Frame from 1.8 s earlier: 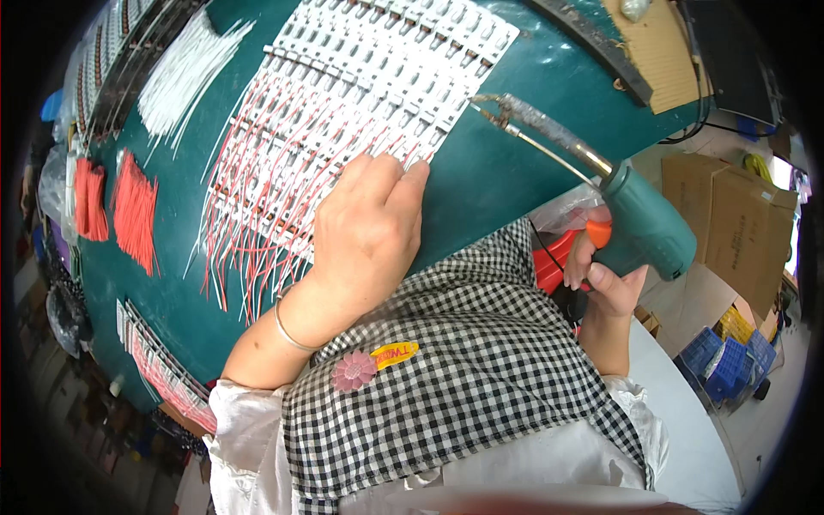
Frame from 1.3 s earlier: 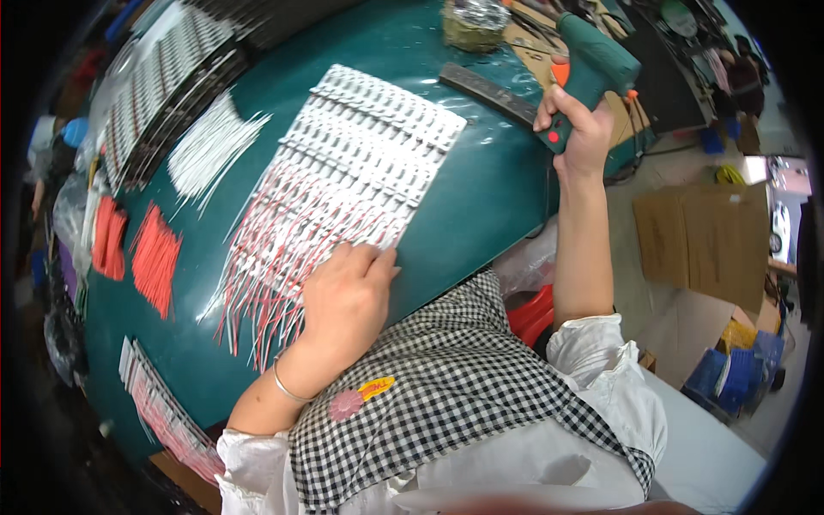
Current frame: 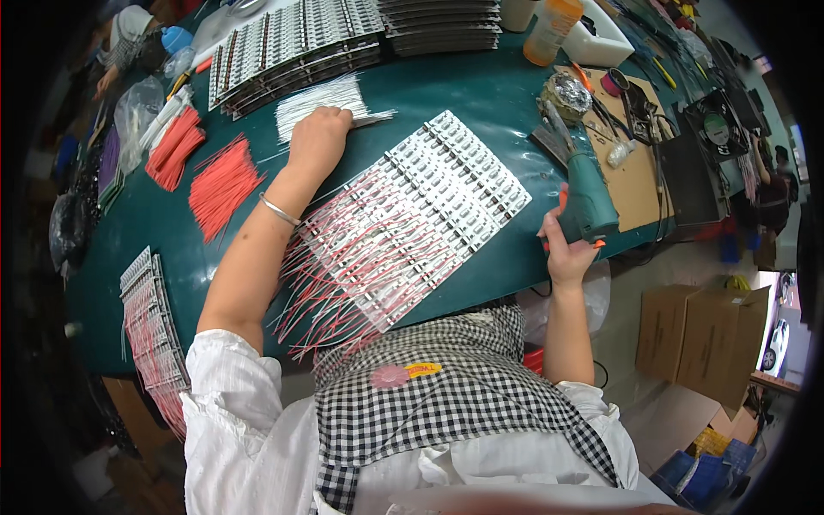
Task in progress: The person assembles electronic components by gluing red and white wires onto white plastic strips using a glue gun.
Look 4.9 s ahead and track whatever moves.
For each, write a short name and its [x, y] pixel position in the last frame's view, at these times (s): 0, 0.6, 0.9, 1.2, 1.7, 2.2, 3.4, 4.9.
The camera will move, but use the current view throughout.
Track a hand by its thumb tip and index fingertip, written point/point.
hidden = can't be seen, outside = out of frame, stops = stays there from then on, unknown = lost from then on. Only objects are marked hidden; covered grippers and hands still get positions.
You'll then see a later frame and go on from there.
green soldering gun: [586, 187] [674, 233] [655, 207] [654, 157] [504, 140] [538, 152] [551, 239] [572, 238]
small bunch of white wires: hidden hidden [365, 118] [383, 106] [408, 198] [450, 205] [341, 186] [342, 186]
left hand: [348, 123]/[342, 127] [344, 120]/[344, 120] [348, 121]/[348, 117] [370, 113]/[375, 106] [442, 177]/[454, 186] [460, 204]/[466, 192] [422, 172]/[430, 167] [424, 174]/[428, 169]
right hand: [548, 216]/[570, 186] [634, 269]/[661, 232] [618, 253]/[640, 211] [609, 199]/[616, 158] [482, 194]/[483, 135] [491, 208]/[506, 155] [521, 283]/[524, 261] [542, 287]/[547, 249]

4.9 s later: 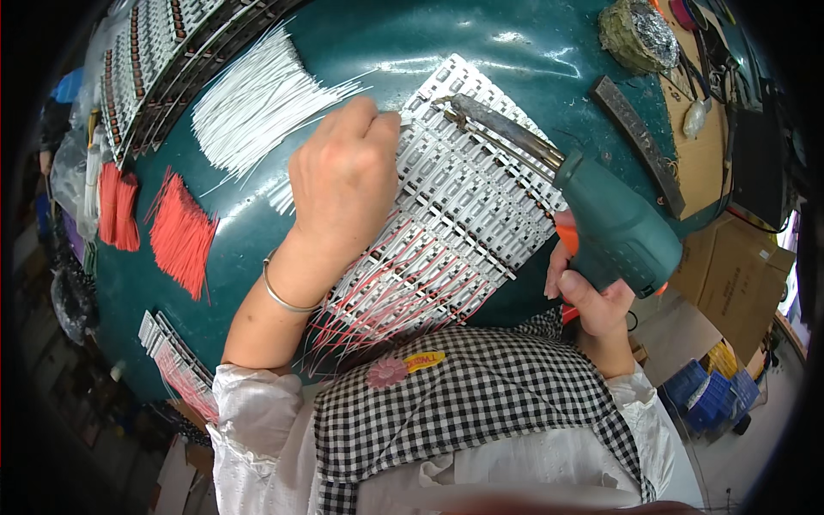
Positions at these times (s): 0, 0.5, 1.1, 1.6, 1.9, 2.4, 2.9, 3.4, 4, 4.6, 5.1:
green soldering gun: [600, 206] [575, 207] [581, 203] [597, 218] [591, 225] [572, 217] [601, 221] [589, 239] [563, 236] [598, 240] [578, 245]
small bunch of white wires: [283, 196] [296, 195] [296, 194] [283, 157] [303, 201] [301, 200] [301, 203] hidden hidden hidden hidden
left hand: [385, 135]/[388, 126] [402, 140]/[403, 136] [399, 138]/[400, 136] [394, 135]/[403, 124] [409, 147]/[422, 137] [409, 145]/[416, 135] [410, 146]/[415, 138] [423, 163]/[432, 155] [409, 163]/[412, 169] [408, 154]/[414, 146] [416, 173]/[430, 166]
right hand: [558, 278]/[565, 213] [540, 270]/[545, 259] [542, 268]/[545, 251] [554, 278]/[559, 256] [551, 286]/[560, 230] [536, 274]/[545, 259] [556, 285]/[568, 223] [548, 293]/[557, 242] [534, 283]/[542, 251] [552, 296]/[563, 238] [540, 292]/[547, 249]

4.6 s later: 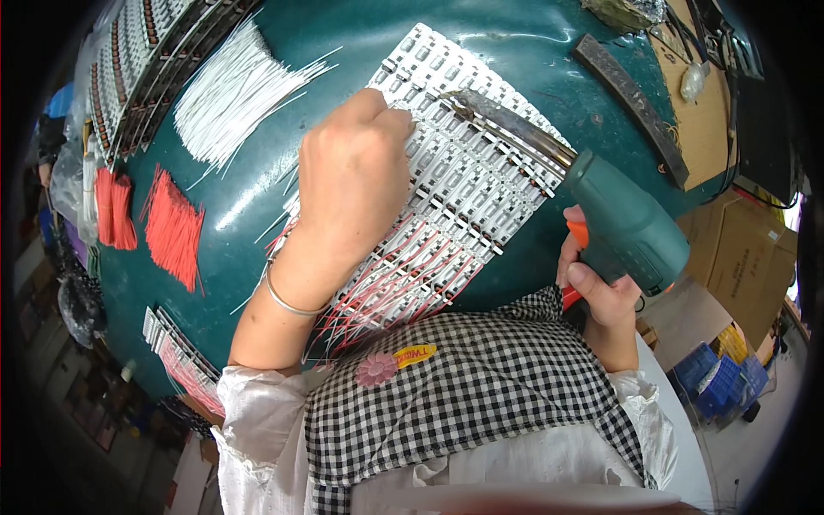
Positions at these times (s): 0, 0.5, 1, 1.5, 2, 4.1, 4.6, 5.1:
green soldering gun: [612, 206] [591, 216] [571, 215] [602, 212] [587, 217] [576, 227] [614, 226] [600, 234]
left hand: [396, 129]/[401, 120] [406, 148]/[419, 139] [402, 149]/[414, 143] [397, 142]/[407, 135] [402, 153]/[417, 139] [418, 148]/[423, 145] [413, 146]/[424, 144] [431, 159]/[437, 151]
right hand: [566, 272]/[573, 208] [554, 272]/[557, 224] [547, 263]/[550, 237] [560, 274]/[566, 214] [554, 271]/[556, 227] [552, 270]/[555, 254] [570, 281]/[579, 221] [566, 284]/[568, 240]

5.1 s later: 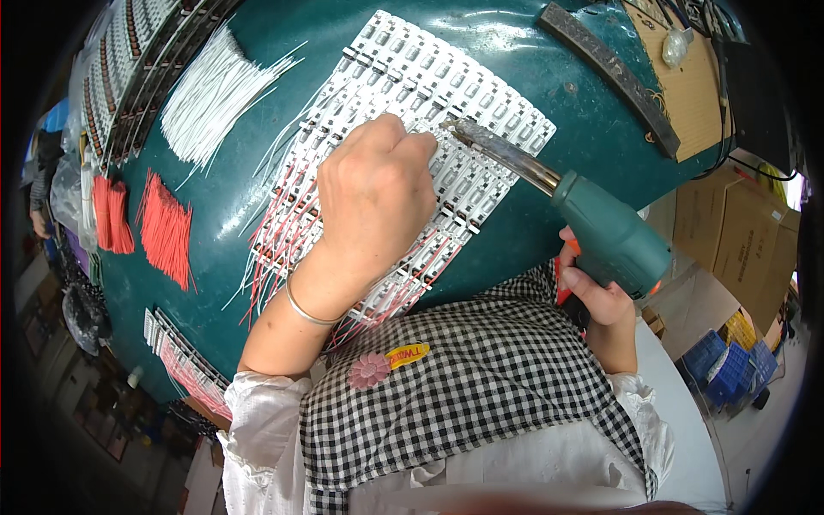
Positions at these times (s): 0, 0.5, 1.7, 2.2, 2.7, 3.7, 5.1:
green soldering gun: [599, 223] [599, 223] [605, 233] [596, 233] [628, 231] [608, 227] [643, 230]
left hand: [421, 150]/[426, 142] [417, 152]/[424, 155] [429, 159]/[443, 151] [428, 160]/[441, 154] [429, 156]/[440, 154] [428, 158]/[436, 156] [348, 113]/[342, 107]
right hand: [565, 274]/[566, 228] [562, 270]/[568, 242] [569, 281]/[575, 236] [570, 272]/[573, 249] [587, 281]/[595, 224] [566, 275]/[573, 234] [603, 276]/[613, 216]

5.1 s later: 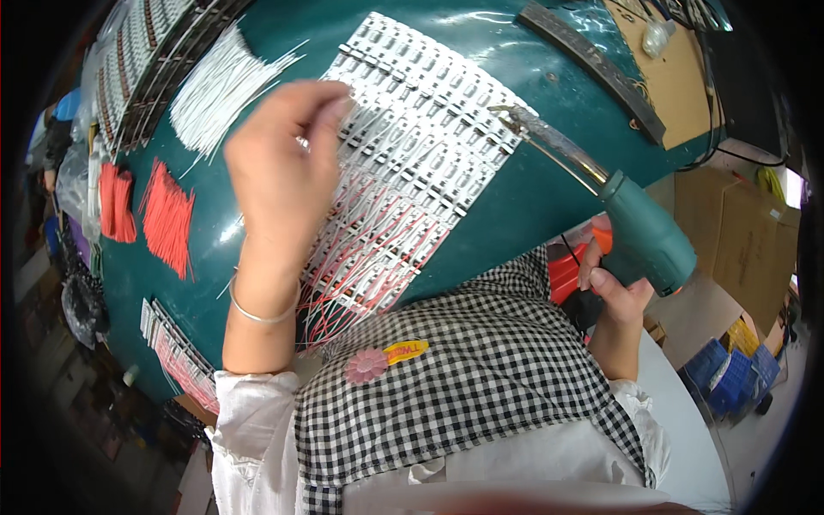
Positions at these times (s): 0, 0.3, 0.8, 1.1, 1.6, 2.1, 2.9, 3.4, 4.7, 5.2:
green soldering gun: [636, 221] [614, 241] [589, 237] [587, 237] [613, 226] [702, 58] [691, 94] [684, 130] [632, 224] [608, 250]
left hand: [342, 107]/[336, 100] [436, 153]/[429, 151] [431, 154]/[421, 156] [437, 153]/[429, 158] [441, 153]/[429, 159] [440, 159]/[431, 159] [266, 86]/[261, 88] [244, 87]/[243, 84] [451, 177]/[456, 168] [450, 176]/[461, 166]
right hand: [597, 269]/[606, 210] [577, 289]/[584, 241] [554, 278]/[560, 262] [552, 280]/[560, 246] [571, 273]/[577, 230] [651, 79]/[657, 42] [640, 132]/[678, 108] [628, 171]/[664, 120] [592, 279]/[597, 218] [571, 291]/[574, 259]

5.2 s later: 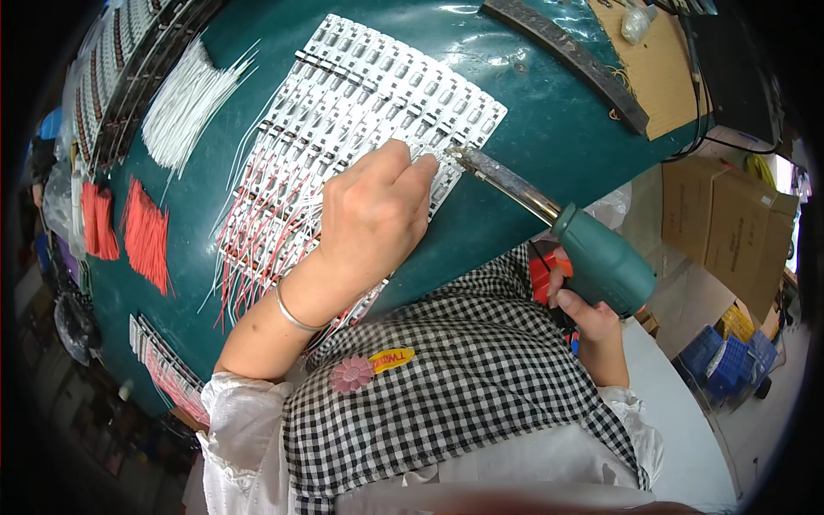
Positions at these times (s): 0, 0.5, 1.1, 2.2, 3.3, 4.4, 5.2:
green soldering gun: [594, 250] [590, 250] [606, 248] [597, 258] [656, 225] [683, 141] [749, 89]
left hand: [418, 178]/[429, 167] [422, 182]/[429, 168] [421, 183]/[430, 169] [431, 187]/[443, 176] [237, 211]/[242, 198] [162, 237]/[156, 237] [155, 245]/[151, 243]
right hand: [555, 295]/[557, 261] [552, 296]/[556, 254] [562, 290]/[571, 271] [556, 306]/[562, 266] [607, 273]/[612, 205] [619, 199]/[638, 127] [695, 139]/[723, 79]

